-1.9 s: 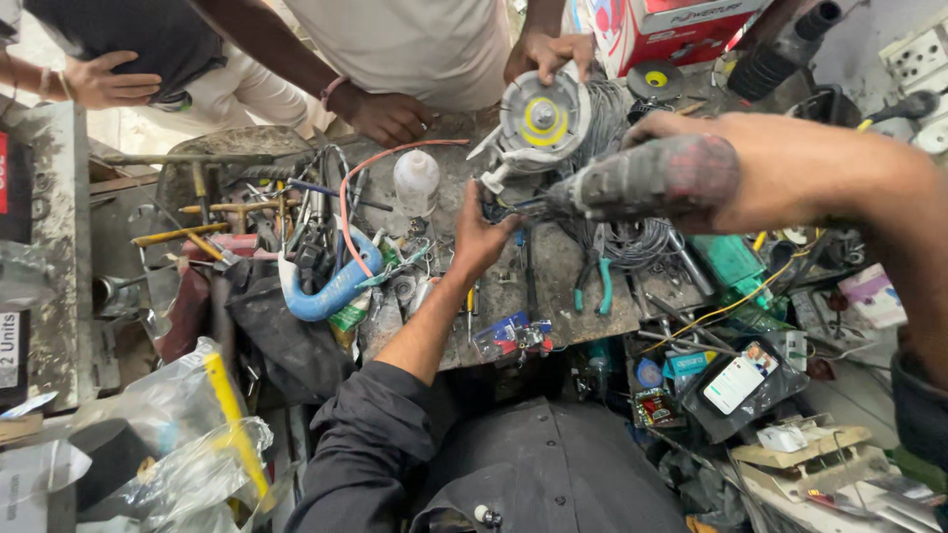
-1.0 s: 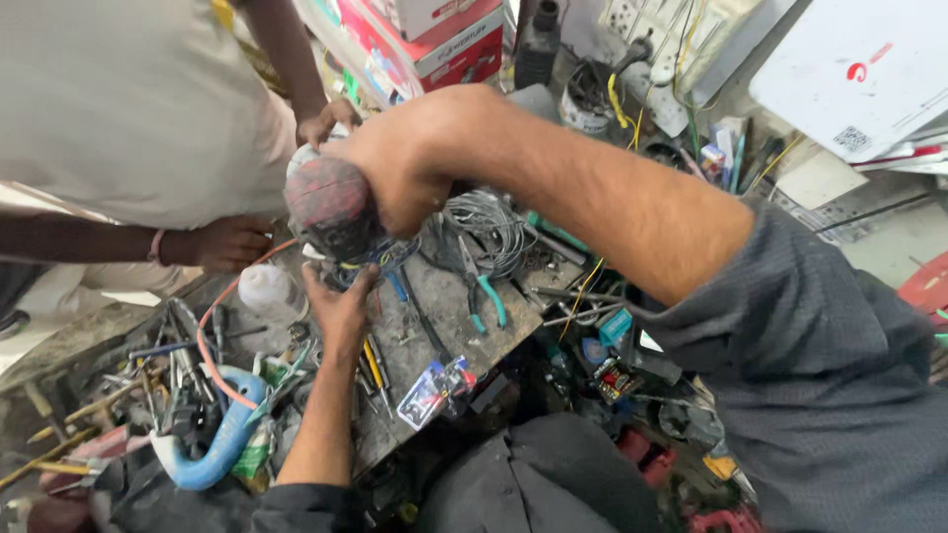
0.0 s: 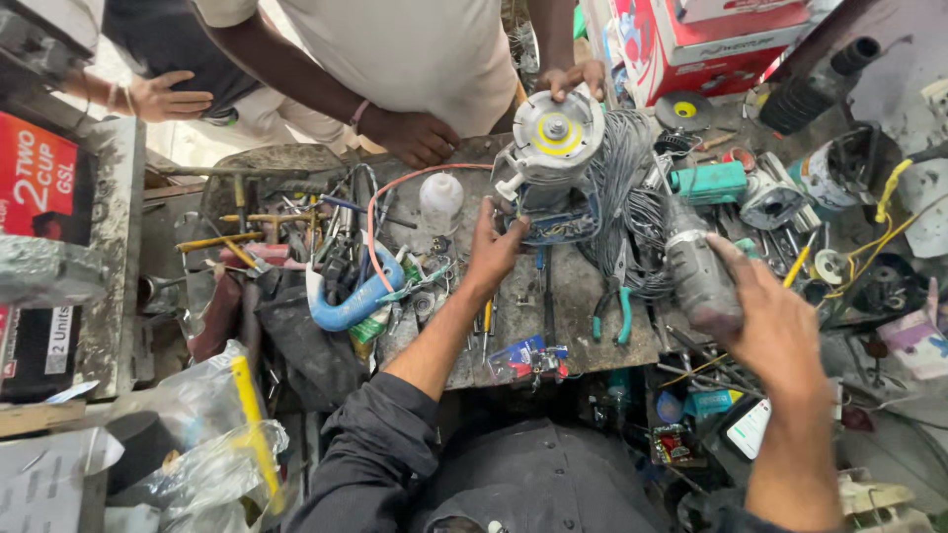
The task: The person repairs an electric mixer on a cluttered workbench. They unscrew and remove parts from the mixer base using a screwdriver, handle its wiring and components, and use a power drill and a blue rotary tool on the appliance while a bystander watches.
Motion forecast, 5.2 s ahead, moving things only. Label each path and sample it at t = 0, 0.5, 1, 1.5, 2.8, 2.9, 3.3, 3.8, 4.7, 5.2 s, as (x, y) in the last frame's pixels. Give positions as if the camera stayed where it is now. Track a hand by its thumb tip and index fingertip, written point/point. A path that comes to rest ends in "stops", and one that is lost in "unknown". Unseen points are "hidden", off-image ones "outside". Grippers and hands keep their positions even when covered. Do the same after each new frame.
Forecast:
dark grey cordless drill: (699, 277) (639, 252) stops
left hand: (527, 215)/(511, 198) (537, 219)/(519, 209) (540, 235)/(513, 213) (526, 228)/(503, 208) (522, 218)/(499, 208) (526, 222)/(500, 208) (522, 222)/(498, 205) (531, 237)/(503, 203) (536, 237)/(504, 206) (547, 246)/(518, 201)
right hand: (694, 314)/(715, 236) (657, 299)/(654, 227) (570, 242)/(572, 222) (535, 247)/(538, 237) (571, 228)/(546, 234) (559, 222)/(541, 226) (540, 220)/(535, 222) (537, 219)/(532, 232) (541, 228)/(534, 233) (549, 233)/(544, 241)

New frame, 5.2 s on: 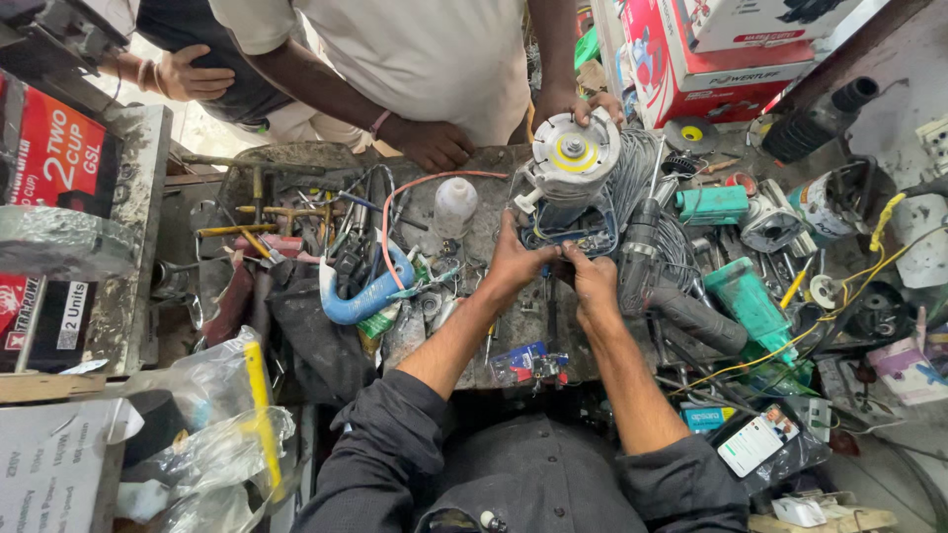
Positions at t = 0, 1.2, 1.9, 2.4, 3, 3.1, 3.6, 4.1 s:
blue and grey electric cutter with disc blade: (570, 181) (610, 174) (599, 173) stops
blue U-shaped handle cover: (369, 299) (369, 299) (391, 280) (374, 266) (520, 234) (568, 259) (566, 246) (584, 238)
left hand: (563, 248)/(536, 204) (524, 263)/(507, 259) (405, 325)/(400, 280) (390, 273)/(381, 271) (556, 272)/(552, 231) (584, 302)/(590, 248) (570, 270)/(588, 232) (601, 260)/(616, 215)
right hand: (564, 236)/(558, 243) (606, 239)/(601, 240) (598, 237)/(596, 240) (592, 240)/(590, 245) (591, 244)/(583, 243) (596, 246)/(583, 245) (590, 245)/(582, 244) (588, 246)/(584, 240)

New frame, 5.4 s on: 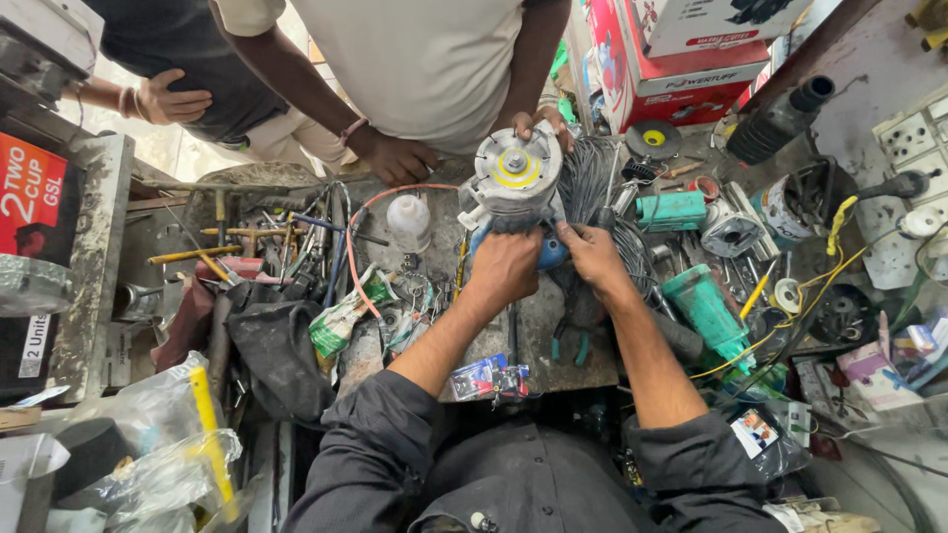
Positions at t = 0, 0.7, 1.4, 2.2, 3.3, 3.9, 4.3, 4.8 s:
blue and grey electric cutter with disc blade: (514, 190) (513, 184) (519, 187) (509, 200) (465, 199) (496, 187) (518, 177) (516, 179)
blue U-shaped handle cover: (536, 252) (540, 241) (525, 248) (516, 260) (469, 257) (484, 244) (504, 237) (499, 240)
teal-handled long-nose pliers: (570, 330) (570, 330) (570, 330) (570, 330) (534, 399) (577, 281) (578, 257) (627, 256)
left hand: (525, 269)/(528, 244) (529, 265)/(529, 230) (489, 203)/(500, 199) (477, 252)/(456, 246) (459, 271)/(468, 250) (474, 263)/(494, 234) (487, 259)/(514, 226) (489, 252)/(514, 228)
right hand: (557, 216)/(550, 237) (551, 189)/(541, 210) (551, 193)/(539, 214) (590, 261)/(596, 257) (523, 404)/(522, 386) (574, 319)/(567, 284) (576, 284)/(562, 273) (601, 284)/(593, 265)

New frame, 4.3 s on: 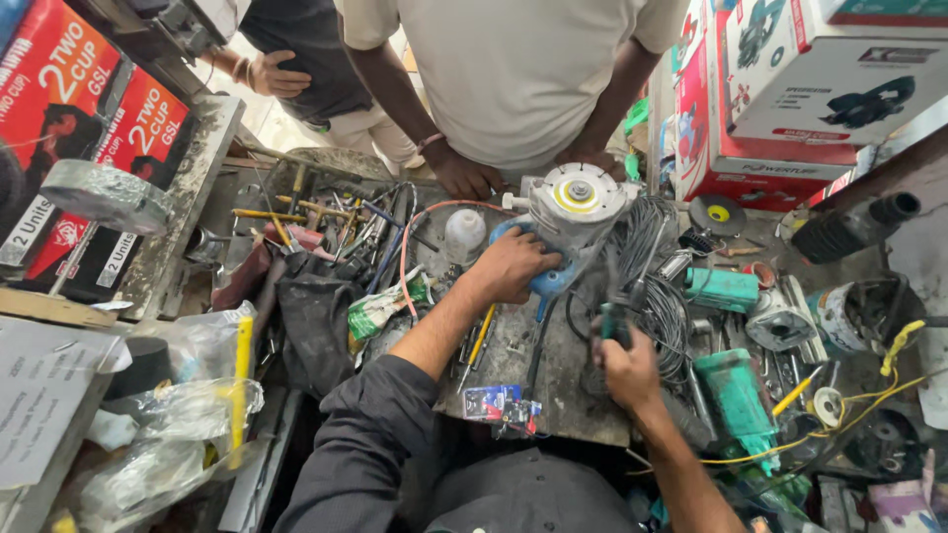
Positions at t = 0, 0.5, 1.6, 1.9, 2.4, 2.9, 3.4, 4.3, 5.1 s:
blue and grey electric cutter with disc blade: (570, 219) (568, 221) (539, 222) (537, 224) (545, 227) (544, 224) (548, 220) (559, 218) (601, 209)
blue U-shaped handle cover: (542, 272) (537, 274) (499, 269) (495, 277) (495, 272) (505, 272) (507, 272) (544, 270) (584, 254)
teal-handled long-nose pliers: (610, 311) (661, 323) (485, 230) (503, 244) (507, 258) (508, 225) (499, 248) (645, 332) (648, 325)
left hand: (520, 289)/(554, 265) (524, 284)/(554, 266) (526, 299)/(533, 269) (524, 299)/(529, 272) (530, 311)/(535, 283) (529, 297)/(538, 270) (531, 297)/(531, 280) (576, 277)/(580, 261) (632, 266)/(630, 258)
right hand: (602, 337)/(590, 323) (628, 344)/(624, 322) (499, 254)/(528, 257) (509, 251)/(540, 263) (504, 262)/(539, 268) (521, 239)/(549, 247) (502, 253)/(544, 257) (617, 338)/(653, 343) (646, 336)/(660, 333)

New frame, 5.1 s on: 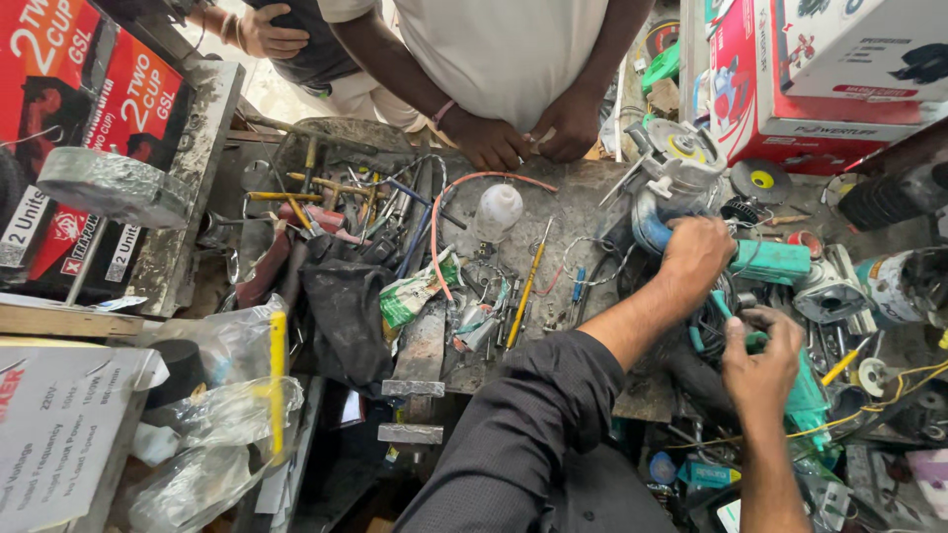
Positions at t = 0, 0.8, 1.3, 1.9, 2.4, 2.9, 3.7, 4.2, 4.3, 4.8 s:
blue and grey electric cutter with disc blade: (677, 184) (638, 182) (681, 187) (631, 201) (604, 217) (616, 209) (618, 211) (608, 214) stops
blue U-shaped handle cover: (655, 232) (637, 232) (635, 233) (580, 247) (564, 259) (573, 253) (567, 251) (558, 252) (558, 253) (549, 240)
left hand: (714, 245)/(709, 236) (673, 248)/(671, 231) (656, 196)/(658, 180) (572, 239)/(587, 212) (563, 235)/(568, 240) (570, 215)/(579, 225) (573, 213)/(578, 222) (568, 226)/(559, 230) (569, 225)/(558, 231) (515, 260)/(511, 254)
right hand: (734, 321)/(748, 318) (717, 341)/(724, 334) (734, 219)/(737, 194) (626, 207)/(670, 161) (608, 231)/(649, 174) (645, 322)/(645, 314) (585, 309)/(589, 299) (531, 333)/(548, 308) (524, 324)/(540, 297) (518, 282)/(522, 278)

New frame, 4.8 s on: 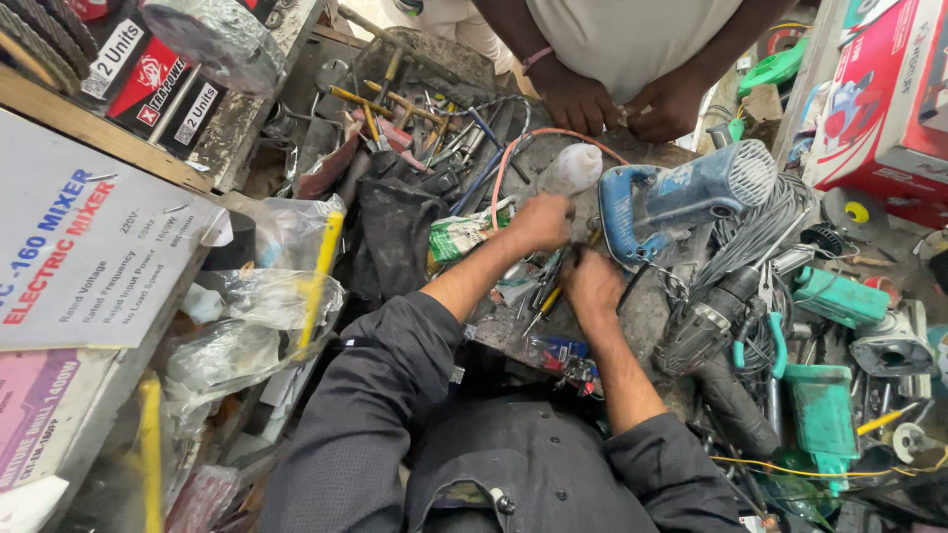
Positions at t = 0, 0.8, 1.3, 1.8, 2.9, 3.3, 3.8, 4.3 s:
left hand: (570, 225)/(567, 218) (560, 234)/(553, 236) (556, 236)/(550, 237) (554, 239)/(549, 239) (573, 240)/(566, 244) (601, 253)/(595, 247) (621, 244)/(625, 250) (581, 216)/(584, 218)
right hand: (568, 248)/(573, 245) (690, 261)/(691, 256) (662, 259)/(669, 249) (657, 251)/(666, 248) (674, 251)/(675, 242) (666, 257)/(669, 243) (638, 251)/(641, 236) (625, 252)/(630, 240)

